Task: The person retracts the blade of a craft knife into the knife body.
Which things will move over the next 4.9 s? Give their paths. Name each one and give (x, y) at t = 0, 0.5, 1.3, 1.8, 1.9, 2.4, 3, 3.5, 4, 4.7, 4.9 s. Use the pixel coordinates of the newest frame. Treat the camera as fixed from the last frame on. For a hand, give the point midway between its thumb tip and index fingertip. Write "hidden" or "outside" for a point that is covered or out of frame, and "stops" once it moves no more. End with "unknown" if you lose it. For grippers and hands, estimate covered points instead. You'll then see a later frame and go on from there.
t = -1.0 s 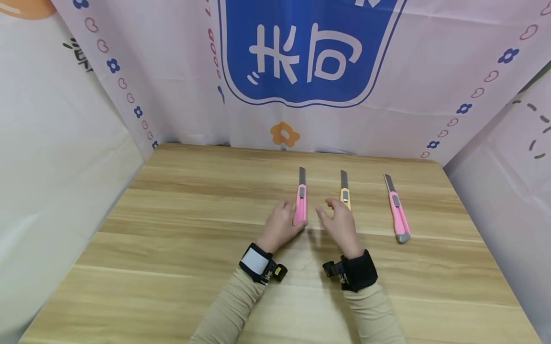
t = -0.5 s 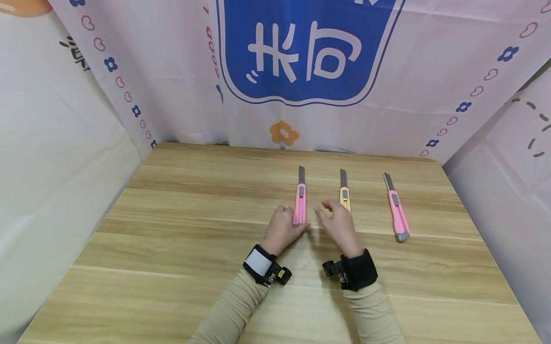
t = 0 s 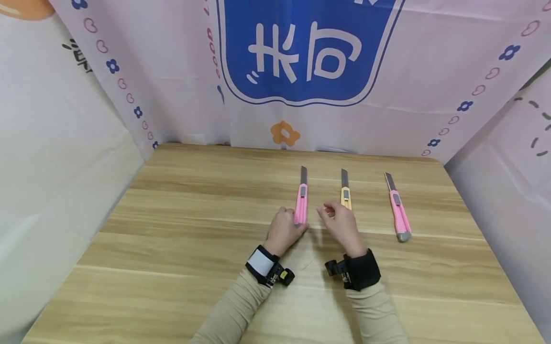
pink craft knife: (302, 202) (302, 201) (303, 200) (305, 194) (307, 192) (323, 196) (320, 197) (321, 202) (324, 206) stops
left hand: (295, 223) (292, 224) (296, 221) (296, 219) (298, 218) (311, 226) (308, 228) (309, 235) (311, 238) stops
right hand: (313, 206) (314, 205) (316, 205) (313, 204) (313, 203) (317, 200) (311, 201) (313, 186) stops

